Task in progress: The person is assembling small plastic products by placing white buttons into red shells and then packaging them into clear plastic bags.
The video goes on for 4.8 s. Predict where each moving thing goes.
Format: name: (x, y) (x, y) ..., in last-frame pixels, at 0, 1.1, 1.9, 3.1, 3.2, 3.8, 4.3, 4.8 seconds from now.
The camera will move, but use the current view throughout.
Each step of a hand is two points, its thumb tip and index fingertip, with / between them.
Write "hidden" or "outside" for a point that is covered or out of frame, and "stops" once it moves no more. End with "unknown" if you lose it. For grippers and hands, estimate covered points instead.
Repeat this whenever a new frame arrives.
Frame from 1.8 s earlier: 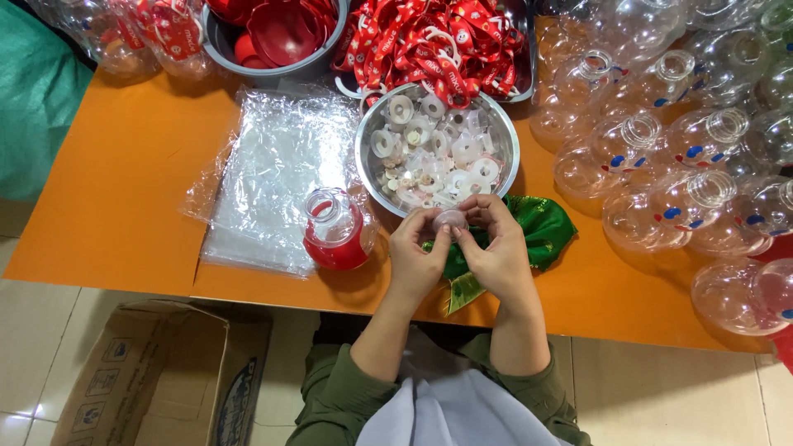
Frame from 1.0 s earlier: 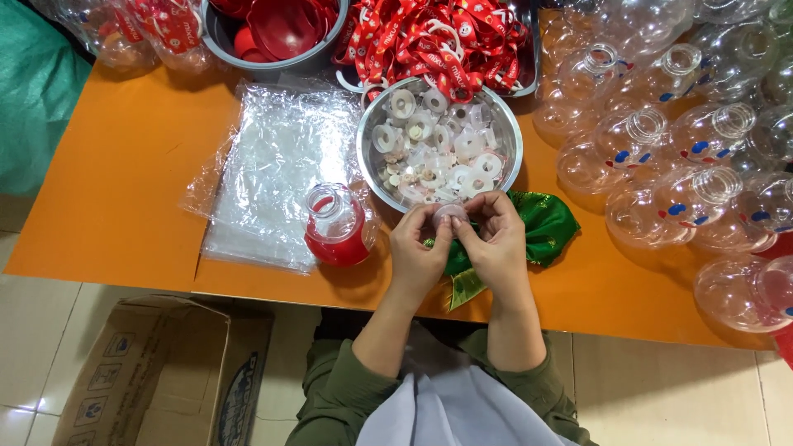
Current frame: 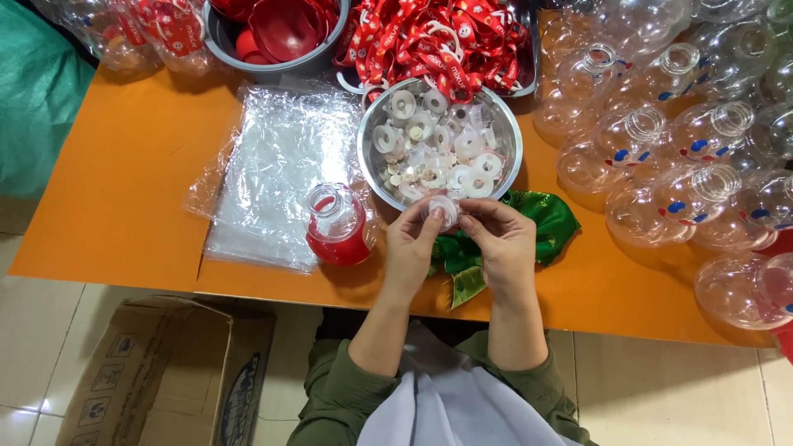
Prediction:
clear plastic bottle with red shell: (339, 225) (339, 225) (343, 225) (390, 237) (390, 235) (392, 233) stops
translucent white bottle cap: (442, 212) (452, 229) (419, 214) (390, 230) (390, 228) (393, 225) (396, 226) (399, 216)
left hand: (443, 207)/(446, 194) (456, 252)/(439, 205) (359, 212)/(321, 191) (405, 240)/(392, 214) (406, 241)/(392, 214) (407, 236)/(393, 208) (419, 234)/(391, 210) (419, 225)/(397, 201)
right hand: (458, 216)/(463, 200) (447, 244)/(460, 192) (423, 221)/(424, 193) (389, 245)/(368, 217) (387, 245)/(369, 217) (387, 239)/(371, 213) (396, 241)/(372, 228) (392, 236)/(388, 186)

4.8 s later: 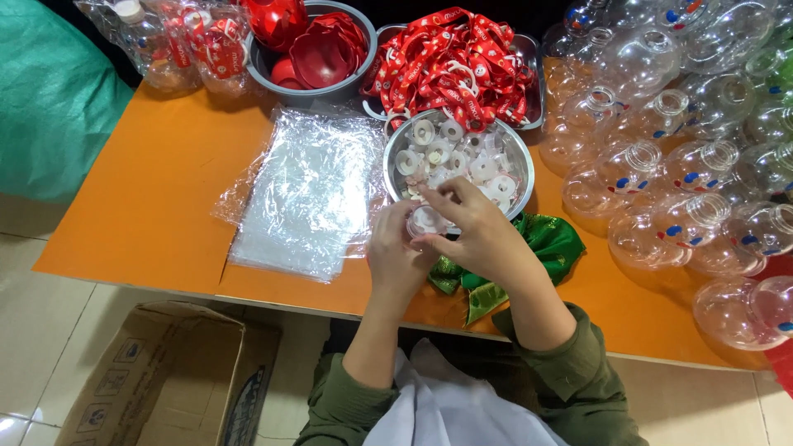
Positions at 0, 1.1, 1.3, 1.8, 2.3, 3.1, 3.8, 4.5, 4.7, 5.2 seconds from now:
clear plastic bottle with red shell: (416, 238) (418, 238) (418, 236) (415, 239) (415, 238) (409, 241) (404, 239) stops
translucent white bottle cap: (426, 222) (428, 220) (428, 219) (424, 223) (424, 219) (412, 220) (406, 213) stops
left hand: (442, 234)/(421, 211) (443, 236)/(419, 209) (439, 234)/(419, 209) (447, 234)/(420, 210) (435, 231)/(417, 210) (433, 230)/(411, 203) (415, 222)/(404, 205) (424, 225)/(402, 202) (423, 227)/(394, 201) (425, 225)/(399, 208)
right hand: (419, 240)/(417, 195) (418, 233)/(425, 202) (415, 237)/(423, 203) (422, 240)/(414, 200) (408, 235)/(431, 200) (417, 237)/(393, 211) (384, 229)/(405, 194) (412, 232)/(398, 186) (389, 229)/(402, 191) (388, 234)/(408, 175)

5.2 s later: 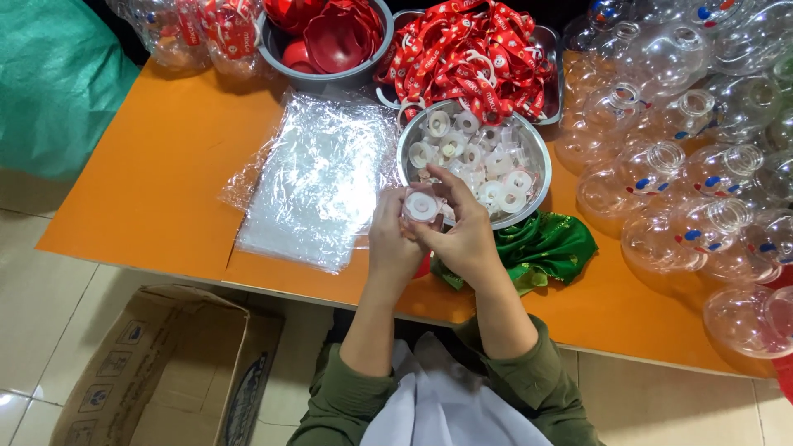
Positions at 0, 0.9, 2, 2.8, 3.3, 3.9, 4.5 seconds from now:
translucent white bottle cap: (421, 206) (414, 210) (400, 210) stops
left hand: (442, 217)/(417, 198) (423, 233)/(411, 204) (381, 206)/(403, 201) (390, 210)/(400, 210) (391, 206)/(398, 209) (390, 204)/(398, 202) (387, 204)/(398, 201)
right hand: (406, 225)/(430, 165) (404, 231)/(407, 198) (401, 226)/(410, 184) (405, 206)/(393, 191) (405, 206)/(394, 192) (409, 208)/(394, 195) (407, 202)/(394, 193)

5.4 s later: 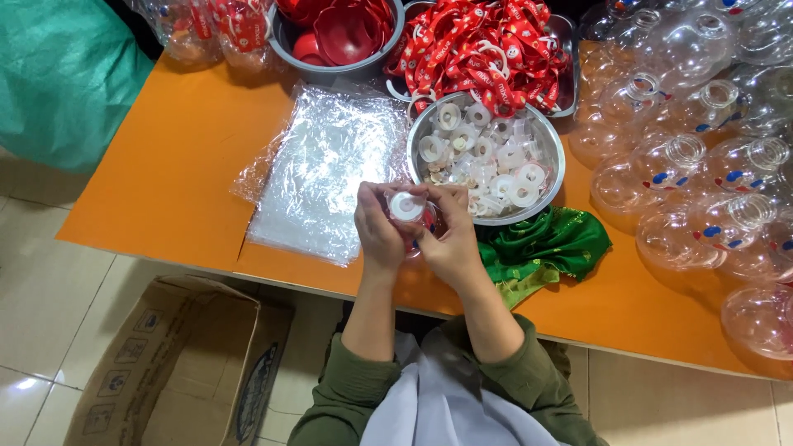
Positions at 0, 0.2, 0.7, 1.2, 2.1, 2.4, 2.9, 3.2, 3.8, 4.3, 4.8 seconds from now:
left hand: (358, 195)/(398, 199) (372, 202)/(411, 197) (428, 215)/(404, 191) (370, 221)/(404, 191) (393, 201)/(410, 197) (399, 205)/(400, 194) (398, 206)/(396, 194) (403, 209)/(405, 190) stops
right hand: (399, 225)/(410, 190) (397, 223)/(412, 192) (407, 214)/(414, 190) (403, 219)/(430, 176) (414, 195)/(411, 183) (412, 200)/(412, 186) (412, 192)/(404, 185) (410, 208)/(401, 183) (418, 210)/(396, 183) (411, 193)/(398, 189) (417, 193)/(416, 190)

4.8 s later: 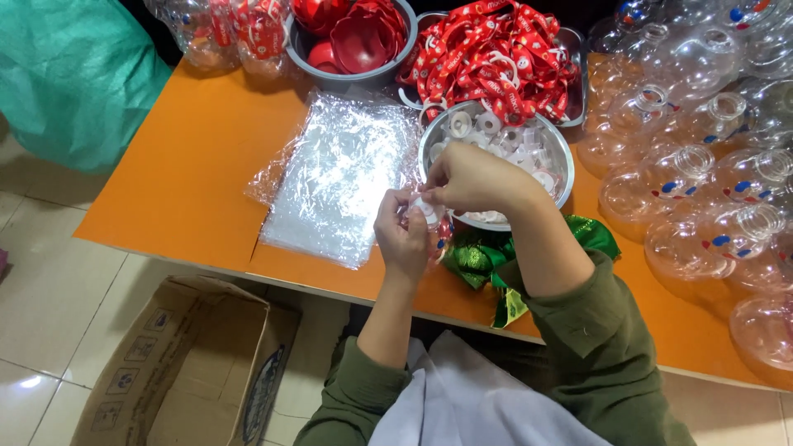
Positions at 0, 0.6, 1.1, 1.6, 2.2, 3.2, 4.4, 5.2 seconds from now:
clear plastic bottle with red shell: (430, 233) (429, 233) (425, 228) (418, 226) (405, 222) (414, 225) (403, 217) (415, 226)
translucent white bottle cap: (425, 209) (423, 208) (426, 204) (419, 205) (408, 202) (414, 205) hidden (413, 208)
left hand: (417, 209)/(418, 210) (416, 208)/(416, 209) (460, 239)/(425, 195) (445, 236)/(418, 195) (436, 240)/(419, 193) stops
right hand: (428, 195)/(427, 193) (425, 198)/(423, 202) (432, 190)/(428, 190) (405, 240)/(400, 185) (405, 243)/(408, 201) (431, 222)/(390, 204) (397, 247)/(409, 196) (428, 227)/(405, 203)

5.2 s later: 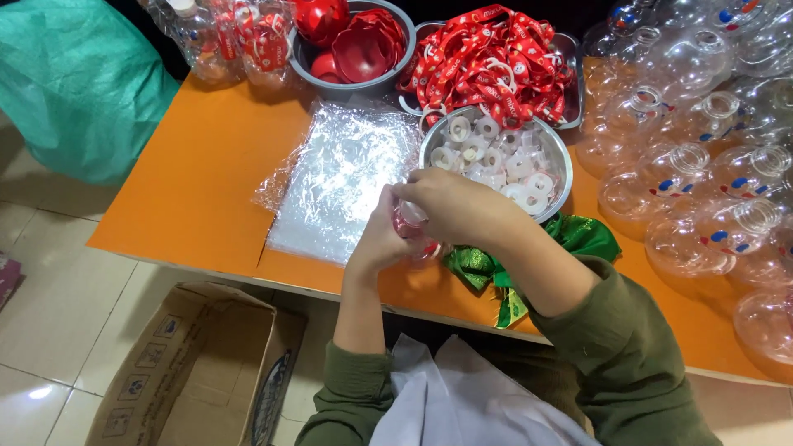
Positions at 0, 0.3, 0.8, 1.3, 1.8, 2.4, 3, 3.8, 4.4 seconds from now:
clear plastic bottle with red shell: (415, 230) (418, 232) (413, 232) (414, 238) (428, 255) (417, 242) (399, 228) stops
translucent white bottle cap: (413, 213) (414, 212) (408, 213) (398, 196) (418, 200) (419, 196) (394, 200) stops
left hand: (434, 246)/(413, 202) (430, 247)/(411, 204) (432, 244)/(412, 204) (408, 214)/(410, 193) (400, 220)/(416, 194) (393, 215)/(403, 196) (360, 205)/(379, 199) (408, 266)/(417, 267) (512, 144)/(509, 129)
right hand: (428, 232)/(405, 209) (419, 226)/(407, 209) (415, 229)/(409, 211) (416, 218)/(424, 154) (422, 286)/(433, 214) (409, 260)/(423, 211) (384, 250)/(415, 202) (437, 238)/(443, 210) (528, 131)/(525, 112)

